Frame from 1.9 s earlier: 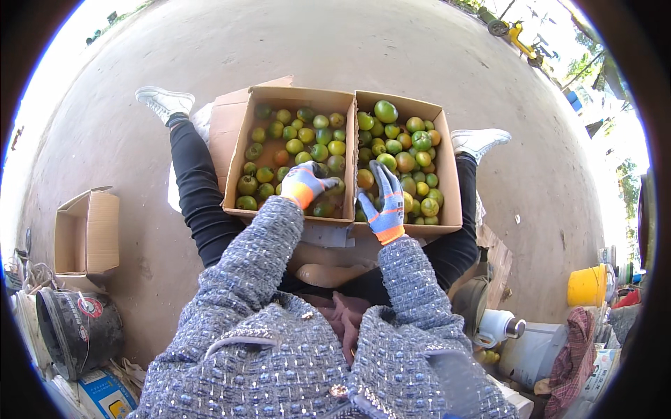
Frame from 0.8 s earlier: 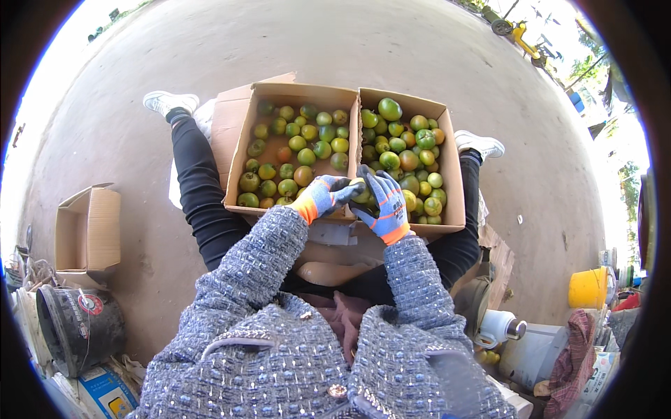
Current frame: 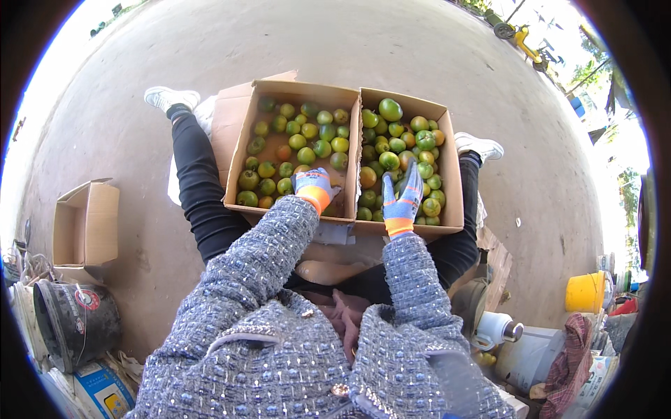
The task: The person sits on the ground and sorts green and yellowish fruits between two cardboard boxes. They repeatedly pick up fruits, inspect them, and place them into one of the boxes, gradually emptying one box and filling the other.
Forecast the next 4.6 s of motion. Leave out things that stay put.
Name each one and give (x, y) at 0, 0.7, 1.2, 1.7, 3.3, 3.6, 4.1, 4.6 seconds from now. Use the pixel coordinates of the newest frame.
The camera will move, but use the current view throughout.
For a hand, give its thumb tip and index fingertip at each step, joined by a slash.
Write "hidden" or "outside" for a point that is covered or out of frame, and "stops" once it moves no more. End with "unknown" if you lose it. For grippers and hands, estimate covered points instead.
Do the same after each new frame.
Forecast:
yellow tomato: hidden (424, 166) (420, 195) stops
green tomato: hidden hidden (357, 193) (396, 175) hidden hidden hidden hidden
orange-green tomato: (301, 172) (301, 172) (301, 172) hidden (329, 175) (362, 192) (420, 151) hidden
light green tomato: hidden hidden hidden hidden hidden (298, 175) (310, 176) (373, 179)
left hand: (342, 190)/(320, 178) (328, 216)/(322, 201) (351, 186)/(354, 173) (319, 195)/(323, 175) (334, 185)/(313, 174) (351, 188)/(342, 179) (317, 184)/(307, 170) (340, 192)/(329, 181)
right hand: (384, 177)/(413, 159) (404, 175)/(431, 170) (347, 208)/(359, 168) (387, 174)/(419, 159) (360, 193)/(379, 162) (352, 204)/(367, 168) (422, 177)/(431, 171) (363, 189)/(381, 162)

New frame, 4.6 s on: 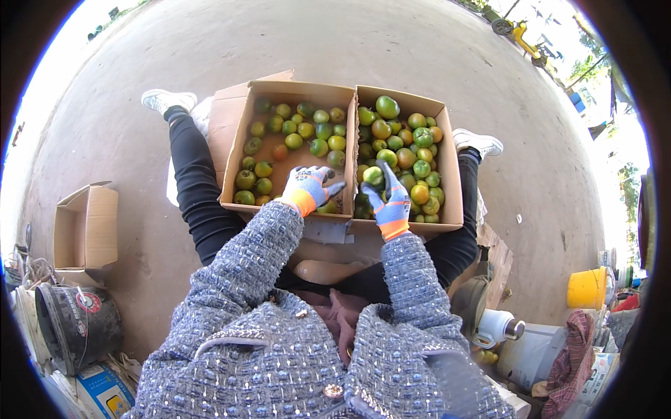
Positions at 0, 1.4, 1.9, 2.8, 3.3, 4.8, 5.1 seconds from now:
lime green tomato: hidden (264, 186) (264, 186) (319, 191) (357, 195) hidden hidden
left hand: (340, 191)/(330, 180) (338, 211)/(329, 195) (342, 185)/(342, 177) (278, 181)/(263, 157) (350, 196)/(345, 188) (331, 209)/(328, 190) (330, 206)/(325, 196)
right hand: (364, 188)/(382, 161) (372, 181)/(395, 155) (347, 204)/(357, 168) (371, 179)/(375, 168) (346, 209)/(359, 169) (389, 177)/(395, 166) (371, 183)/(377, 167)

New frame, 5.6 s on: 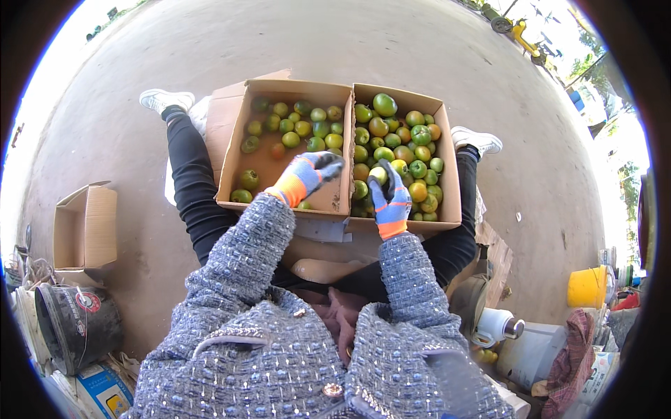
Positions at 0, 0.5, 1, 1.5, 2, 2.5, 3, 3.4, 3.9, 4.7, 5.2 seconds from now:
bright yellow-green tomato: hidden hidden (314, 172) (379, 183) (398, 168) stops
large olive green tomato: (248, 179) (248, 179) (248, 179) (248, 179) (268, 171) (283, 165) (395, 187) (385, 208) stops
yellow-orange tomato: (263, 199) (263, 199) (263, 199) (263, 199) (263, 199) hidden hidden hidden hidden (416, 191) (417, 192)
small green tomato with stem: hidden hidden hidden hidden hidden hidden hidden hidden (330, 193) (341, 187) (349, 182)
left hand: (335, 168)/(335, 165) (290, 204)/(276, 189) (318, 174)/(309, 175) (342, 183)/(340, 175) (276, 174)/(266, 153) (293, 167)/(282, 154) (331, 174)/(327, 157) (309, 203)/(290, 191) (314, 209)/(300, 195) (335, 204)/(334, 185) (346, 174)/(347, 171)
right hand: (369, 181)/(381, 162) (387, 177)/(393, 163) (362, 187)/(369, 163) (370, 193)/(381, 169) (387, 180)/(383, 166) (368, 190)/(372, 166) (373, 196)/(404, 169) (401, 190)/(419, 169) (387, 190)/(402, 170) (415, 192)/(436, 174) (364, 205)/(384, 172)

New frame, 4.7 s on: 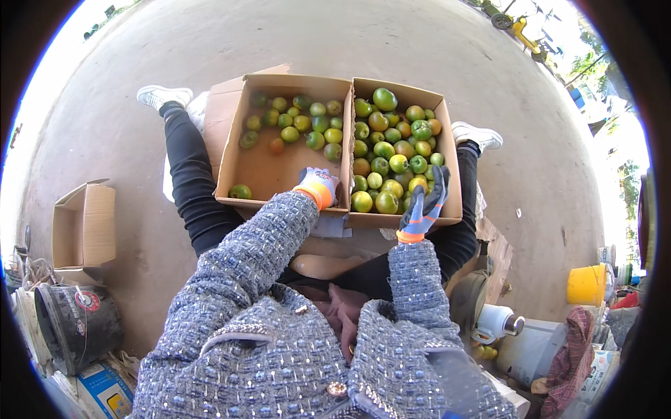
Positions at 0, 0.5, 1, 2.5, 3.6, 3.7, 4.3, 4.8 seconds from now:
yellow-green tomato: (332, 135) (332, 135) (332, 135) (332, 135) (328, 145) (324, 135) (404, 115) (405, 110)
green tomato: hidden hidden hidden hidden hidden hidden (328, 199) (344, 142)
left hand: (335, 198)/(333, 179) (345, 168)/(347, 166) (265, 188)/(256, 178) (330, 166)/(330, 150) (330, 155)/(322, 131) (331, 135)/(327, 120) (323, 214)/(322, 189) (332, 138)/(337, 137)
right hand: (416, 186)/(437, 168) (364, 200)/(384, 167) (434, 183)/(457, 172) (406, 165)/(421, 145) (360, 141)/(367, 110) (348, 150)/(354, 113) (386, 122)/(410, 99) (346, 160)/(347, 120)

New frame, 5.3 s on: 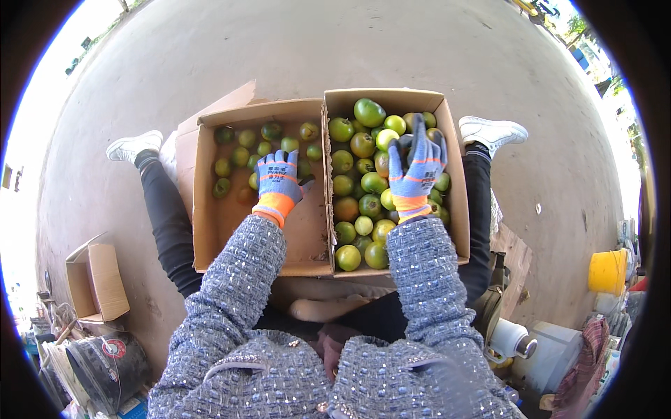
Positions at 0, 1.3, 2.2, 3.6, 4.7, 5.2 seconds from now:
pale green tomato: (289, 145) hidden hidden (314, 161) hidden hidden
brownish yellow tomato: (308, 131) (308, 131) (308, 131) (308, 131) (304, 141) (405, 162)
light green tomato: hidden (256, 182) (256, 182) (256, 182) (256, 182) (308, 183)
small green tomato: hidden (255, 165) (255, 165) (255, 165) (255, 165) (267, 172)
left hand: (306, 181)/(294, 150) (307, 159)/(308, 144) (310, 180)/(311, 155) (315, 168)/(313, 162) (310, 150)/(292, 132) (286, 184)/(277, 159)
right hand: (384, 144)/(412, 114) (320, 205)/(319, 159) (386, 139)/(402, 118) (333, 191)/(331, 151) (336, 179)/(340, 141) (392, 172)/(415, 142)

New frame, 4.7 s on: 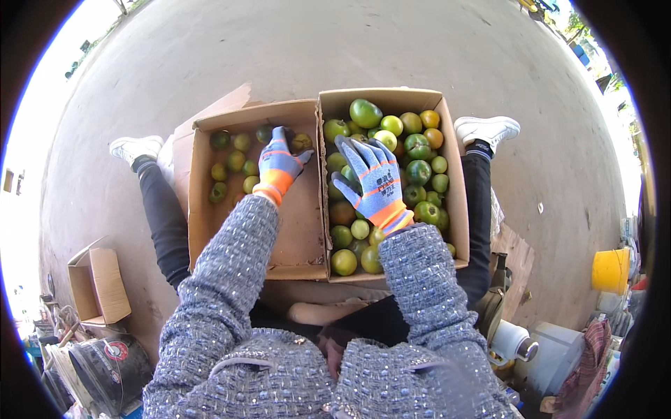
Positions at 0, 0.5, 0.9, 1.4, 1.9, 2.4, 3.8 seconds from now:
brownish yellow tomato: (301, 142) (402, 164) (446, 207) stops
light green tomato: (252, 184) (302, 186) (351, 188) (418, 194) (432, 191) stops
small green tomato: (251, 168) (263, 175) (272, 180) (266, 192) (322, 202) (385, 215) hidden
left hand: (307, 151)/(288, 133) (282, 186)/(274, 161) (282, 191)/(270, 167) (277, 199)/(268, 171) (303, 215)/(308, 182) (315, 221)/(314, 192) (284, 157)/(262, 143)
right hand: (332, 181)/(336, 142) (389, 174)/(413, 142) (348, 215)/(364, 180) (400, 198)/(432, 170) (353, 220)/(367, 189) (372, 235)/(389, 206) (399, 234)/(418, 208)

